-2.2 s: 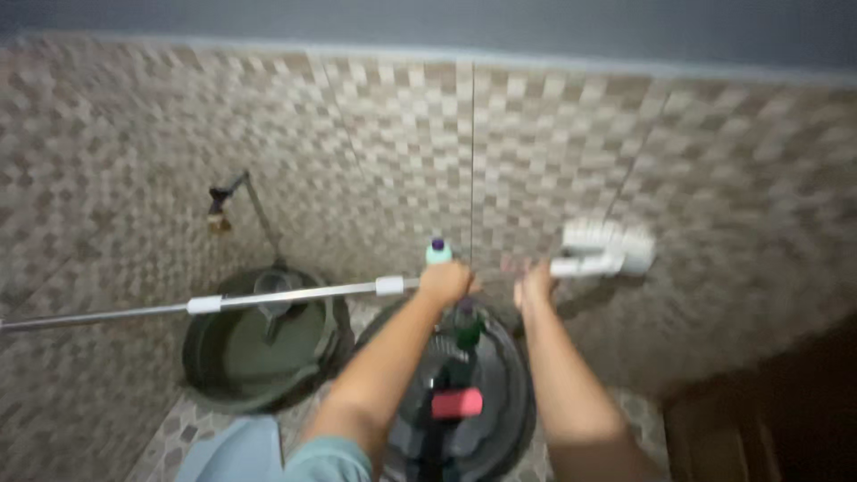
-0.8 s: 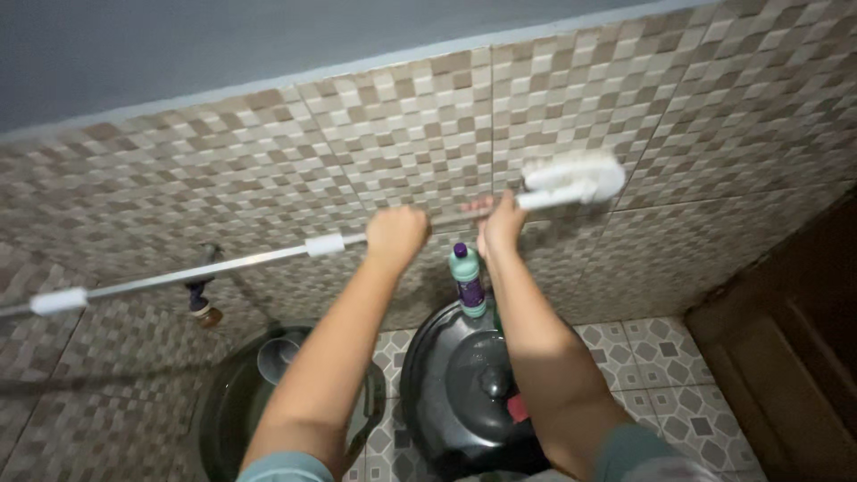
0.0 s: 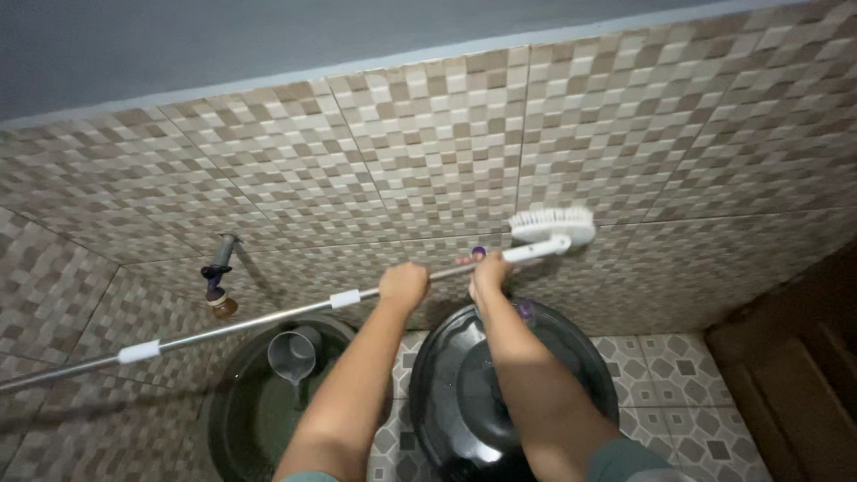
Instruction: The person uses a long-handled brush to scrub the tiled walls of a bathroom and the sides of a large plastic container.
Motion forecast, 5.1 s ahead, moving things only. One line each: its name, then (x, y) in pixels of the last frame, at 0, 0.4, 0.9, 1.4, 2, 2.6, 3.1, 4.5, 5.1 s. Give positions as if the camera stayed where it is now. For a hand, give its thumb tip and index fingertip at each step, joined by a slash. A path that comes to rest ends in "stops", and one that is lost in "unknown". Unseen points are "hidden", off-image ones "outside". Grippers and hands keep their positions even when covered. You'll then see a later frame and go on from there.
long-handled white scrub brush: (345, 299) (307, 255) (339, 309) (527, 310) (516, 279) outside outside outside outside
left hand: (419, 277)/(417, 280) (403, 221)/(398, 223) (420, 281)/(418, 281) (520, 329)/(504, 320) (639, 319)/(633, 318) outside/(675, 478) outside outside outside
right hand: (493, 246)/(488, 250) (498, 170)/(498, 169) (500, 240)/(502, 242) (610, 250)/(597, 256) (726, 356)/(721, 331) (760, 415)/(723, 412) (761, 426)/(745, 423) (850, 478)/(848, 474) outside

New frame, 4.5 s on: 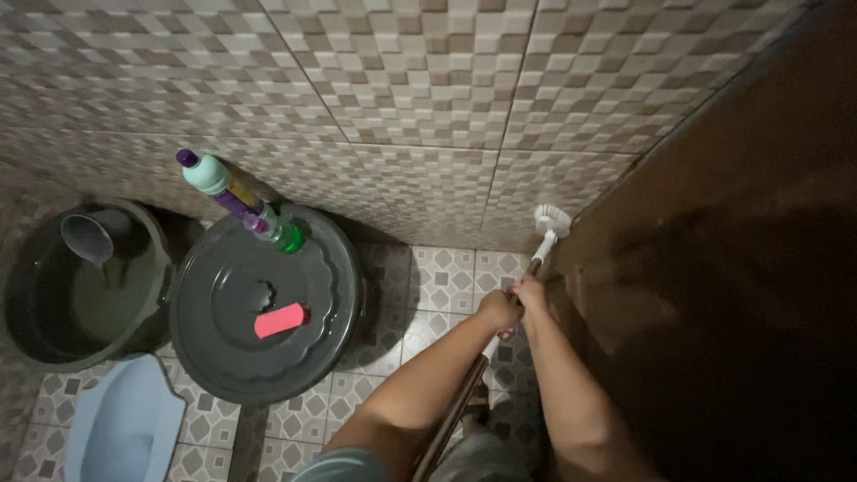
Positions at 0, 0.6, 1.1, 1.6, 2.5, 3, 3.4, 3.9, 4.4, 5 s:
long-handled white scrub brush: (491, 345) (494, 329) (474, 344) (471, 358) (464, 367) (456, 368) (457, 365) (450, 349) (427, 372) (425, 362)
left hand: (522, 308)/(518, 312) (536, 278)/(533, 283) (515, 293)/(519, 291) (500, 319)/(497, 325) (499, 314)/(502, 319) (481, 321)/(477, 330) (482, 325)/(478, 320) (475, 300)/(479, 292) (448, 316)/(449, 323) (440, 314)/(439, 314)
right hand: (512, 276)/(513, 274) (550, 220)/(548, 227) (538, 232)/(543, 234) (503, 276)/(500, 285) (516, 247)/(519, 250) (476, 282)/(479, 291) (478, 282)/(479, 290) (490, 223)/(494, 230) (450, 271)/(450, 275) (438, 272)/(442, 284)

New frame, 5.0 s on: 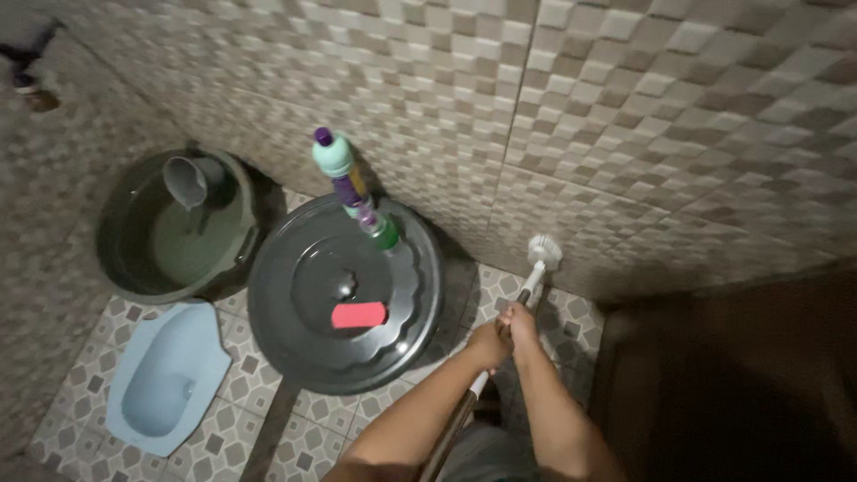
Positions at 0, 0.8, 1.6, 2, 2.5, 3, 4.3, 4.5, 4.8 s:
long-handled white scrub brush: (479, 382) (472, 387) (484, 399) (475, 378) (461, 388) (472, 399) (458, 390) (465, 398) (467, 399)
left hand: (509, 339)/(506, 338) (505, 327)/(505, 347) (508, 344)/(507, 359) (508, 312)/(505, 333) (489, 322)/(489, 339) (495, 343)/(493, 357) (476, 324)/(476, 343) (482, 334)/(481, 351) (485, 338)/(484, 353)
right hand: (510, 294)/(513, 307) (508, 279)/(514, 289) (498, 313)/(509, 321) (508, 261)/(518, 277) (490, 275)/(493, 281) (481, 313)/(492, 323) (471, 291)/(480, 299) (471, 309)/(483, 315) (473, 312)/(484, 318)

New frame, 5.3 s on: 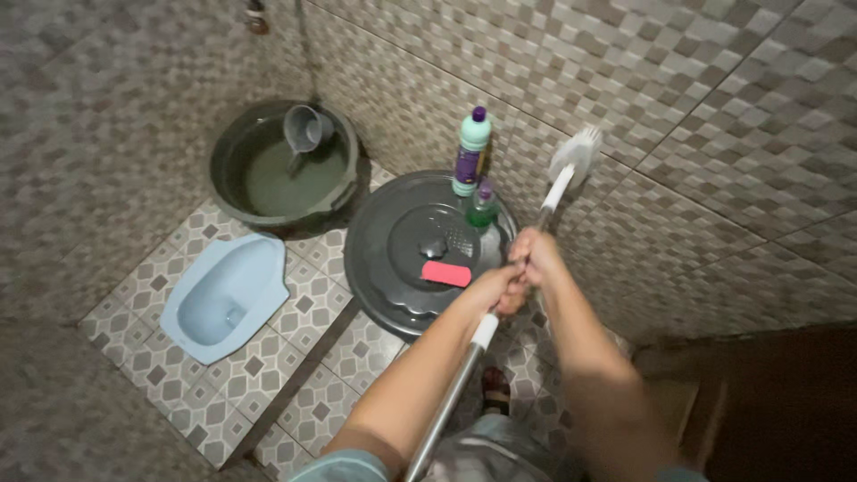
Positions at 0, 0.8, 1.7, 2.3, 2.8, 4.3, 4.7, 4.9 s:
long-handled white scrub brush: (486, 329) (490, 347) (485, 318) (466, 333) (476, 326) (476, 328) (474, 330) (470, 350)
left hand: (522, 266)/(518, 280) (509, 284)/(512, 297) (511, 242)/(511, 260) (486, 260)/(487, 276) (516, 249)/(517, 267) (517, 257)/(515, 278) (506, 263)/(506, 281) (501, 286)/(503, 299)
right hand: (520, 233)/(528, 242) (503, 263)/(511, 268) (508, 213)/(515, 220) (479, 240)/(488, 245) (534, 214)/(531, 221) (513, 303)/(499, 318) (518, 259)/(509, 264) (503, 281)/(499, 290)

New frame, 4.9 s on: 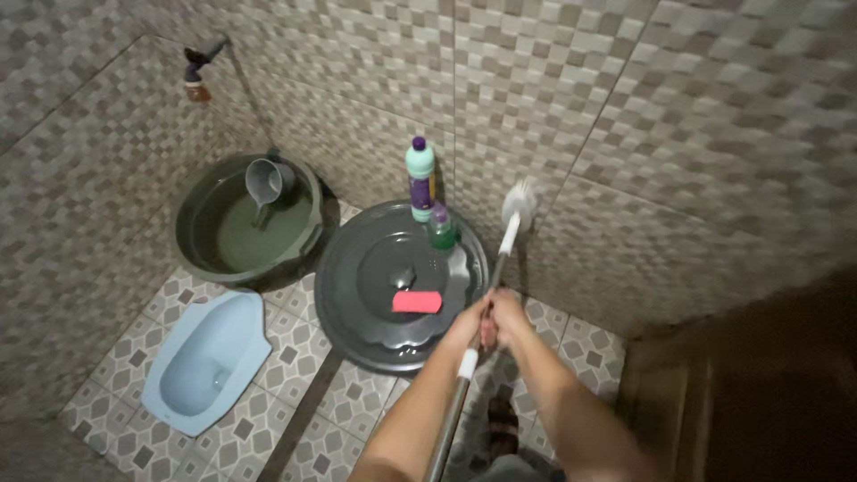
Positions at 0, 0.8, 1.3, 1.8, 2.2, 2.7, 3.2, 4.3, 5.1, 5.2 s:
long-handled white scrub brush: (469, 361) (456, 327) (384, 253) (368, 274) (329, 187) (333, 247) (312, 213) (319, 245) (332, 253) (330, 254)
mint bottle with purple cap: (420, 178) (420, 178) (420, 178) (420, 178) (420, 178) (420, 178) (420, 178) (419, 172) (406, 212) (399, 222)
left hand: (488, 292)/(493, 306) (470, 247)/(476, 264) (383, 141)/(397, 153) (375, 200)/(384, 232) (333, 108)/(346, 133) (349, 182)/(349, 204) (318, 147)/(326, 165) (325, 212)/(331, 228) (338, 217)/(344, 232) (337, 215)/(343, 230)
right hand: (490, 287)/(487, 296) (477, 246)/(472, 254) (394, 96)/(396, 103) (389, 169)/(386, 165) (350, 41)/(348, 52) (364, 135)/(361, 153) (337, 96)/(337, 114) (428, 152)/(429, 141) (411, 207)/(413, 197) (401, 220)/(403, 210)

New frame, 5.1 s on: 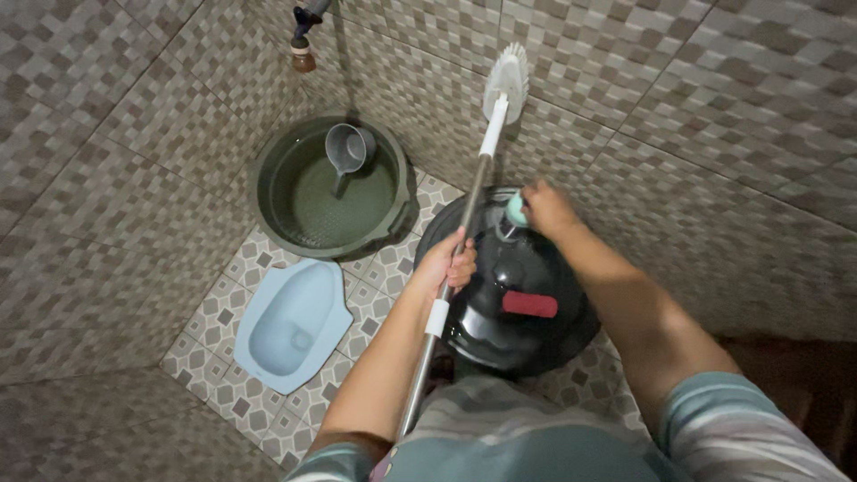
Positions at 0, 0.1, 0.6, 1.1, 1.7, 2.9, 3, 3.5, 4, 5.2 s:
long-handled white scrub brush: (453, 268) (452, 270) (453, 275) (454, 270) (479, 286) (425, 263) (424, 265) (411, 241) (412, 259) (398, 239)
mint bottle with purple cap: (514, 214) (506, 225) (497, 224) stops
small green soap bottle: (558, 221) (558, 221) (553, 234) (543, 243) (535, 248) stops
left hand: (460, 228)/(466, 246) (461, 227)/(467, 245) (462, 234)/(467, 253) (462, 231)/(468, 249) (480, 234)/(489, 255) (451, 212)/(454, 230) (450, 214)/(454, 230) (437, 182)/(441, 202) (435, 205)/(435, 226) (432, 180)/(430, 205)
right hand: (522, 210)/(526, 199) (511, 225)/(514, 213) (541, 212)/(544, 200) (552, 228)/(552, 233) (539, 194)/(519, 194) (452, 210)/(445, 216) (453, 213)/(446, 218) (446, 166)/(441, 172) (440, 194)/(436, 199) (447, 167)/(442, 174)

